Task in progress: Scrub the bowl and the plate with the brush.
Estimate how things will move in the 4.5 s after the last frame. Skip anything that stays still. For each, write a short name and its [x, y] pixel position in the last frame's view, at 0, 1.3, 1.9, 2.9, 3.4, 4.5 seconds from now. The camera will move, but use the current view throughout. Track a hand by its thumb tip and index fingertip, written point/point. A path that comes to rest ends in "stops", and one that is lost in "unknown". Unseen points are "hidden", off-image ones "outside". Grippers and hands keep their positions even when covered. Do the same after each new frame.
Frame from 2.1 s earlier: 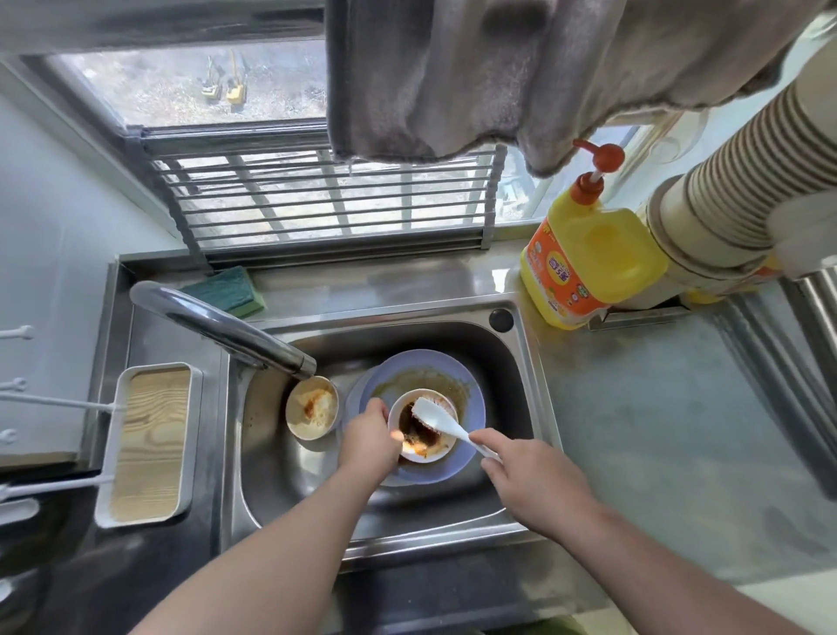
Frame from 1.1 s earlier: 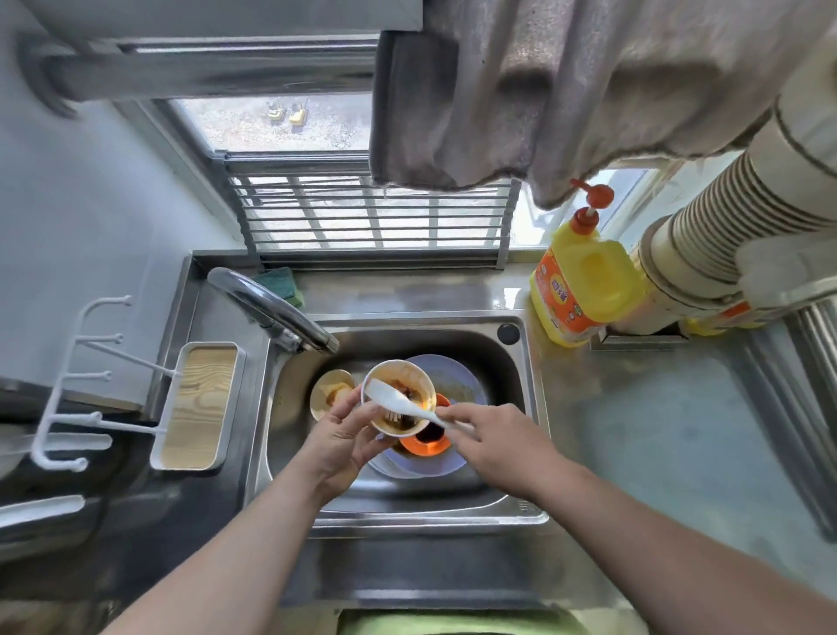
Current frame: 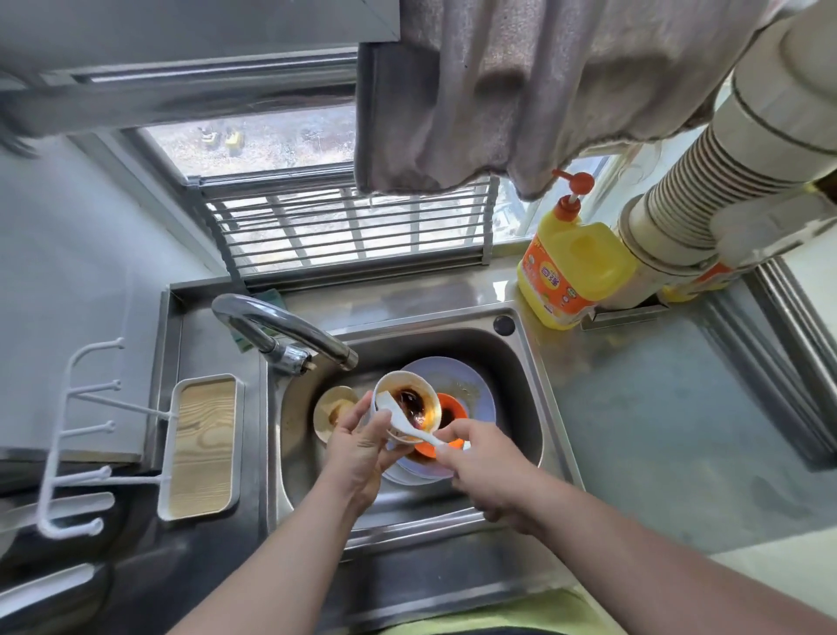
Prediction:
white dish brush: [412, 429] [443, 424] [434, 423] [447, 437] [456, 421] [457, 430]
small white bowl with dark sauce: [407, 406] [412, 421] [407, 417] [418, 428] [427, 420] [425, 423]
left hand: [395, 412]/[378, 397] [409, 410]/[402, 394] [398, 400]/[386, 387] [406, 404]/[402, 397] [413, 416]/[410, 399] [407, 391]/[423, 394]
right hand: [442, 442]/[431, 441] [486, 443]/[466, 428] [473, 452]/[454, 431] [476, 458]/[465, 444] [496, 447]/[475, 430] [496, 449]/[482, 436]

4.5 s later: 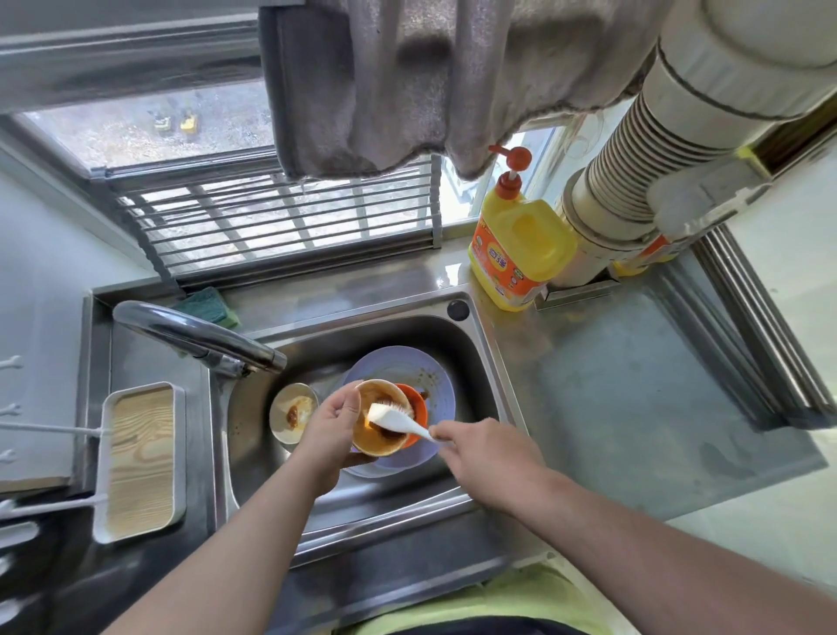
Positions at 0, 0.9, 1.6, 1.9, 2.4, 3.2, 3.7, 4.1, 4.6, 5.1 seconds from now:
white dish brush: [407, 424] [382, 433] [393, 436] [445, 421] [440, 418] [437, 411] [441, 397] [430, 398] [412, 417] [391, 433]
small white bowl with dark sauce: [378, 418] [377, 419] [378, 421] [386, 414] [330, 418] [285, 412] stops
small orange bowl: [415, 407] [415, 407] [415, 407] [415, 407] [415, 407] [380, 407] [372, 399] [352, 403] [302, 461] [288, 464]
left hand: [356, 386]/[375, 388] [334, 399]/[357, 410] [357, 389]/[370, 391] [401, 436]/[385, 384] [319, 412]/[290, 404] [377, 428]/[371, 432] [369, 430]/[370, 420] [351, 427]/[342, 414] [300, 461]/[301, 421] [296, 433]/[289, 433]
right hand: [445, 441]/[433, 428] [408, 451]/[399, 436] [422, 445]/[415, 440] [478, 442]/[467, 435] [468, 443]/[458, 429] [467, 438]/[456, 428] [473, 428]/[462, 415] [469, 430]/[457, 416] [450, 447]/[439, 434] [428, 459]/[419, 447]

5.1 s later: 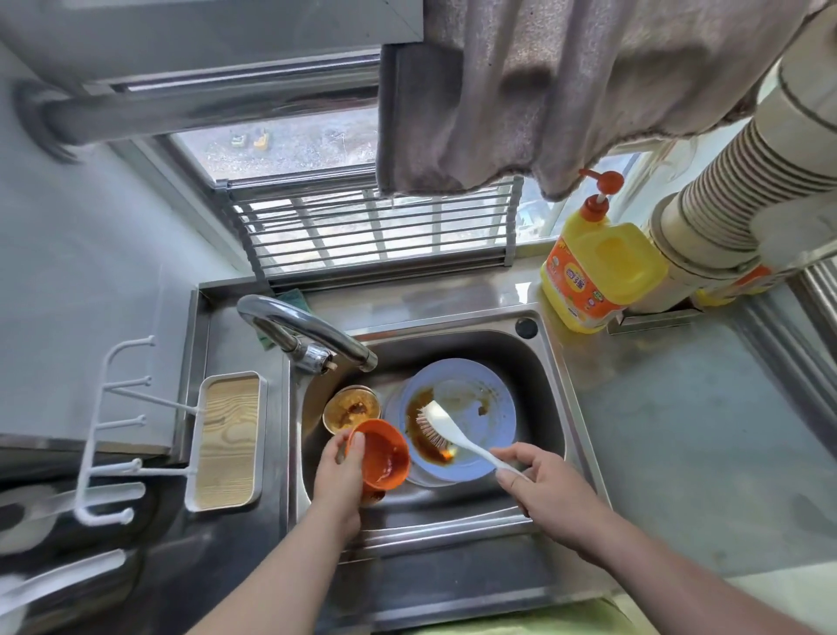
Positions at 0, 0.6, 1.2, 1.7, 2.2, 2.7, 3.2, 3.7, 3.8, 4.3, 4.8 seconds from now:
white dish brush: [462, 441] [453, 455] [459, 427] [477, 448] [469, 451] [460, 445] [446, 426] [467, 430] [467, 438] [464, 427] [469, 419]
small orange bowl: [378, 456] [437, 416] [452, 423] [453, 430] [457, 417] [450, 410] [449, 402] [451, 428] [450, 427] [442, 408] [448, 415]
left hand: [365, 432]/[357, 431] [404, 393]/[414, 390] [408, 416]/[415, 416] [411, 411]/[417, 410] [426, 392]/[438, 382] [421, 412]/[414, 398] [420, 400]/[407, 391] [419, 399]/[429, 428] [420, 393]/[425, 417] [419, 394]/[404, 380] [414, 427]/[424, 388]
right hand: [497, 471]/[488, 459] [484, 472]/[471, 468] [494, 442]/[482, 443] [513, 462]/[503, 460] [506, 476]/[499, 473] [486, 466]/[473, 456] [477, 452]/[467, 454] [514, 449]/[497, 433] [527, 458]/[498, 444] [500, 447]/[491, 445] [511, 443]/[501, 428]

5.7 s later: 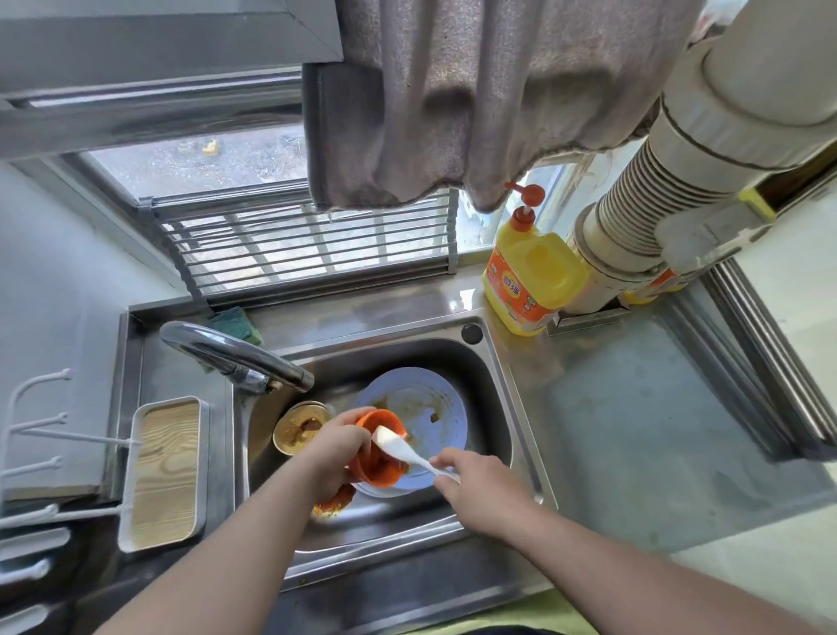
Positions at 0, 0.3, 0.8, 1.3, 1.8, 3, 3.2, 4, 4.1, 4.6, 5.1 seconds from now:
white dish brush: [408, 454] [411, 427] [410, 445] [401, 444] [396, 458] [399, 427] [380, 435] [470, 434] [474, 433] [487, 427] [481, 430]
small orange bowl: [378, 448] [382, 429] [379, 441] [367, 456] [369, 431] [379, 430] [337, 425] [302, 424] stops
light blue plate: [409, 427] [409, 427] [409, 427] [409, 427] [409, 427] [409, 427] [409, 427] [409, 425] [411, 425] [409, 432] [422, 443]
left hand: [360, 455]/[381, 418] [366, 447]/[365, 405] [361, 456]/[365, 413] [358, 451]/[380, 431] [357, 407]/[361, 387] [342, 419]/[350, 417] [318, 427]/[311, 413] [366, 459]/[348, 449] [367, 457]/[350, 452] [377, 455]/[360, 434] [371, 467]/[374, 446]
right hand: [439, 474]/[433, 465] [447, 438]/[440, 438] [441, 455]/[433, 448] [454, 449]/[429, 437] [437, 466]/[430, 470] [433, 440]/[429, 436] [416, 454]/[409, 445] [500, 463]/[491, 457] [502, 463]/[495, 456] [517, 454]/[510, 446] [511, 457]/[504, 448]

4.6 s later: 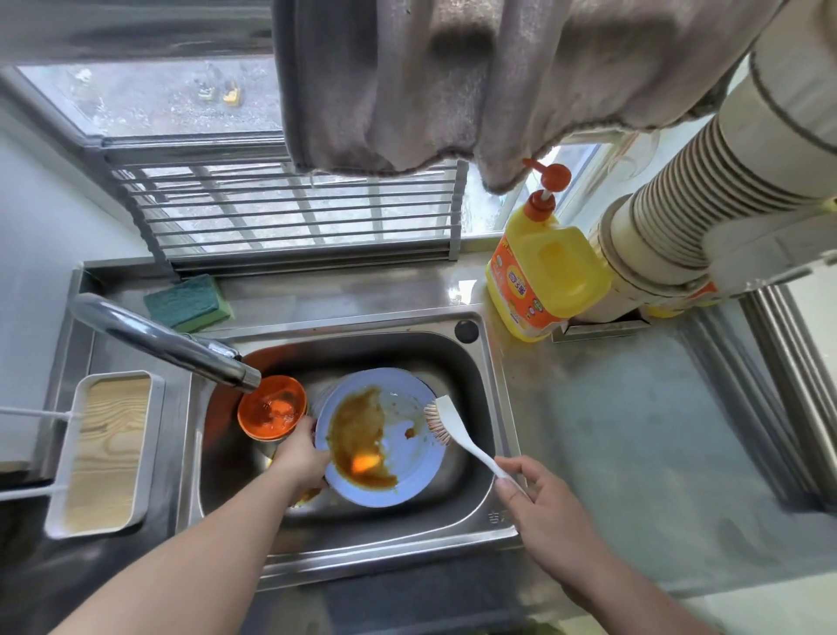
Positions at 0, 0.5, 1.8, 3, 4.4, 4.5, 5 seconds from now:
white dish brush: [468, 444] [460, 447] [430, 453] [447, 446] [395, 494] [350, 489] [344, 447]
light blue plate: [381, 437] [395, 450] [387, 431] [412, 410] [351, 417] [342, 424] [352, 454]
left hand: [346, 454]/[330, 429] [338, 467]/[345, 444] [333, 460]/[334, 457] [360, 431]/[355, 428] [316, 463]/[310, 420] [296, 441]/[303, 425] [289, 453]/[318, 450]
right hand: [499, 480]/[492, 470] [491, 483]/[484, 471] [457, 482]/[450, 478] [474, 478]/[463, 467] [428, 534]/[419, 510] [386, 523]/[379, 499] [369, 477]/[364, 471]

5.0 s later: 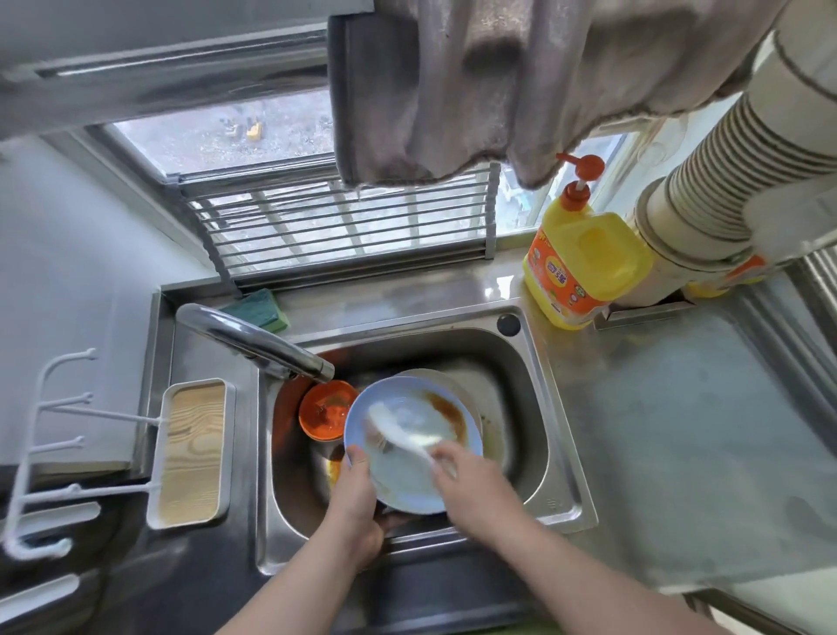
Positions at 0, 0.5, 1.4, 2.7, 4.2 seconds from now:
white dish brush: [404, 437] [454, 421] [455, 470] [433, 409] [461, 429]
light blue plate: [412, 444] [412, 440] [404, 428] [405, 407] [414, 447]
left hand: [353, 446]/[377, 444] [347, 440]/[372, 440] [342, 428]/[364, 422] [342, 415]/[359, 406] [360, 413]/[362, 387]
right hand: [430, 463]/[424, 459] [485, 442]/[478, 442] [490, 499]/[481, 502] [472, 435]/[467, 448] [498, 458]/[487, 458]

